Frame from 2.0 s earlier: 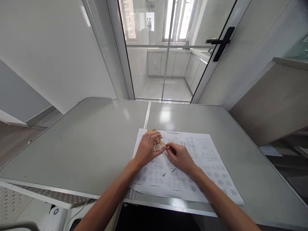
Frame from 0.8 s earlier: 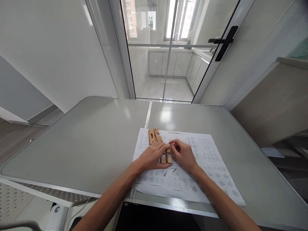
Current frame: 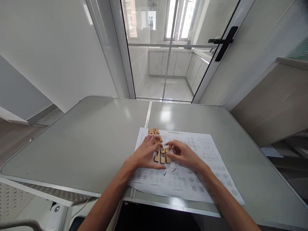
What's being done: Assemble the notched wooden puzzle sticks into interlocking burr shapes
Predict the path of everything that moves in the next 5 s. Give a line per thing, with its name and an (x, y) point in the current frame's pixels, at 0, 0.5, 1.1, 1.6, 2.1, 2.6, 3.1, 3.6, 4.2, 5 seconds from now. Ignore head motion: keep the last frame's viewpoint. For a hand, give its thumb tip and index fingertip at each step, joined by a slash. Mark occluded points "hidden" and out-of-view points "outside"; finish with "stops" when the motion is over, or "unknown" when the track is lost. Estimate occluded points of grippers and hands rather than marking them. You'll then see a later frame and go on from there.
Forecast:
notched wooden stick: (157, 155) (157, 155) (160, 142) (160, 136) (160, 137) (158, 137) (161, 141) (164, 152) (164, 138) (166, 139)
notched wooden stick: (168, 156) (168, 154) (168, 144) (170, 143) (169, 143) (165, 155) (169, 159) (178, 146) (177, 139) (172, 149)
left hand: (165, 170)/(163, 149) (163, 168)/(160, 150) (166, 148)/(163, 136) (160, 136)/(161, 142) (160, 136)/(163, 139) (158, 138)/(157, 134) (162, 143)/(161, 139) (168, 157)/(166, 156) (164, 146)/(160, 144) (165, 145)/(162, 148)
right hand: (167, 154)/(165, 147) (169, 164)/(165, 149) (166, 153)/(167, 138) (168, 148)/(169, 135) (167, 148)/(170, 135) (167, 163)/(161, 151) (174, 167)/(162, 157) (185, 146)/(169, 143) (178, 143)/(174, 135) (177, 152)/(167, 143)

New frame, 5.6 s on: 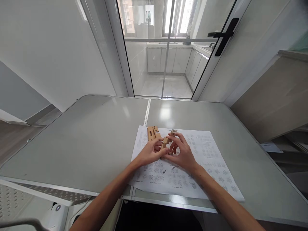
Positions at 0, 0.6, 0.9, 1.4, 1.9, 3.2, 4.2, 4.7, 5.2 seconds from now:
notched wooden stick: (165, 142) (160, 138) (161, 141) (161, 138) (162, 138) (163, 138) stops
notched wooden stick: (174, 134) (178, 135) (174, 137) (169, 136) (167, 138) (166, 139) stops
left hand: (170, 149)/(169, 142) (165, 140)/(166, 135) (165, 141)/(168, 135) (165, 141)/(167, 135) (166, 141)/(167, 136) (166, 141)/(168, 144) stops
right hand: (163, 153)/(166, 138) (177, 136)/(175, 139) (177, 137)/(174, 138) (170, 141)/(167, 138) (170, 141)/(167, 136) (171, 142)/(169, 139) (170, 143)/(168, 139) (171, 143)/(167, 141) (172, 139)/(170, 140)

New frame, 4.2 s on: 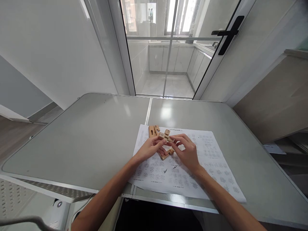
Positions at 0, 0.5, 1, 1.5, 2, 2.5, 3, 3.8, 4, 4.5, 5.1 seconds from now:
notched wooden stick: (166, 138) (164, 137) (166, 138) (166, 139) (165, 140) (166, 139) (167, 139) (167, 139) (167, 139) (161, 136) (157, 133)
left hand: (167, 140)/(169, 142) (166, 140)/(168, 140) (168, 141)/(169, 141) (168, 142)/(166, 144) (168, 142)/(166, 145) (168, 142)/(168, 143) (167, 142)/(168, 147) (167, 141)/(168, 146) (169, 142)/(169, 144) (162, 136)/(159, 143) (159, 132)/(157, 139)
right hand: (171, 142)/(169, 139) (172, 143)/(168, 140) (173, 138)/(171, 139) (171, 141)/(169, 144) (170, 143)/(170, 143) (170, 142)/(171, 141) (169, 144)/(171, 144) (168, 144)/(171, 144) (168, 145)/(172, 145) (165, 148)/(166, 146) (161, 156)/(163, 154)

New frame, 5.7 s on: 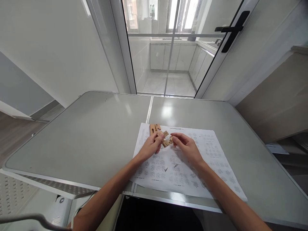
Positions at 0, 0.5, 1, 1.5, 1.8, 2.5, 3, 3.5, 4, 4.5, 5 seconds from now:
notched wooden stick: (161, 138) (163, 139) (163, 139) (164, 143) stops
left hand: (164, 134)/(163, 141) (165, 137)/(165, 135) (167, 141)/(166, 133) (169, 151)/(169, 135) (168, 151)/(169, 134) (170, 150)/(170, 135) (171, 152)/(169, 136) (170, 151)/(170, 135) (172, 153)/(170, 135) (171, 152)/(169, 135) (170, 151)/(168, 134)
right hand: (173, 137)/(170, 135) (173, 137)/(173, 137) (172, 139)/(175, 139) (171, 140)/(174, 141) (171, 141)/(174, 142) (171, 141)/(174, 141) (171, 141)/(174, 140) (172, 141)/(175, 140) (172, 141)/(174, 140) (171, 141)/(172, 139) (170, 142)/(170, 143)

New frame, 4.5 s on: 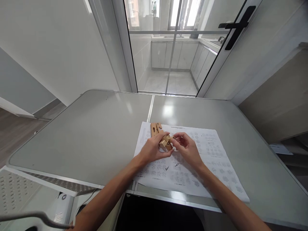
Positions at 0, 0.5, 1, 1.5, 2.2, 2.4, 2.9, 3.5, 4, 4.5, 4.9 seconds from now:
notched wooden stick: (166, 139) (166, 139) (165, 138) (166, 140) (169, 138) (169, 139) (169, 140) (183, 127) (191, 125) (203, 128) (203, 127)
notched wooden stick: (169, 146) (169, 145) (168, 144) (169, 146) (168, 141) (168, 141) (169, 142) (183, 128) (191, 126) (203, 129) (203, 128)
notched wooden stick: (165, 143) (165, 143) (163, 142) (165, 142) (168, 136) (168, 137) (168, 140) (184, 126) (192, 124) (204, 127) (205, 126)
left hand: (172, 151)/(171, 134) (171, 150)/(170, 133) (168, 151)/(169, 133) (171, 153)/(173, 133) (173, 148)/(171, 133) (174, 150)/(170, 133) (173, 150)/(170, 132) (163, 138)/(157, 122) (161, 138)/(156, 123) (161, 137)/(155, 123) (159, 136)/(153, 122)
right hand: (172, 140)/(173, 138) (171, 141)/(172, 142) (169, 143)/(170, 143) (174, 138)/(171, 137) (175, 136)/(174, 139) (175, 136)/(174, 140) (175, 135)/(175, 144) (188, 126)/(185, 129) (191, 128)/(193, 125) (199, 128)/(202, 125) (203, 128)/(204, 125)

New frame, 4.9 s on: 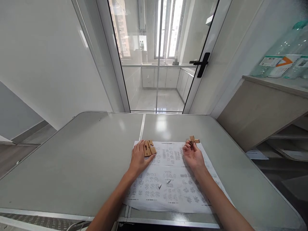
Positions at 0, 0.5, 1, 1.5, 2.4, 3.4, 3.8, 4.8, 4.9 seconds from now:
flat wooden piece with closed slot: (147, 149) (148, 151) (151, 159) (152, 160) (151, 158) (146, 153) (145, 153) (143, 147) (144, 146)
flat wooden piece with notched slot: (150, 148) (151, 151) (154, 161) (155, 162) (154, 161) stops
flat wooden piece with notched slot: (152, 147) (153, 148) (155, 146) (155, 146) (156, 147) (156, 148) (157, 150) (162, 150) (162, 150)
left hand: (154, 154)/(147, 140) (154, 157)/(148, 143) (159, 169)/(156, 150) (159, 172)/(158, 152) (160, 170)/(157, 150) (149, 152)/(148, 144) (147, 151)/(145, 145) (144, 148)/(142, 150) (144, 148)/(142, 150)
right hand: (192, 143)/(192, 140) (182, 141)/(182, 143) (168, 149)/(167, 151) (160, 160)/(154, 150) (162, 158)/(155, 150) (161, 161)/(155, 150) (161, 160)/(156, 152) (166, 154)/(167, 153) (166, 154)/(167, 153)

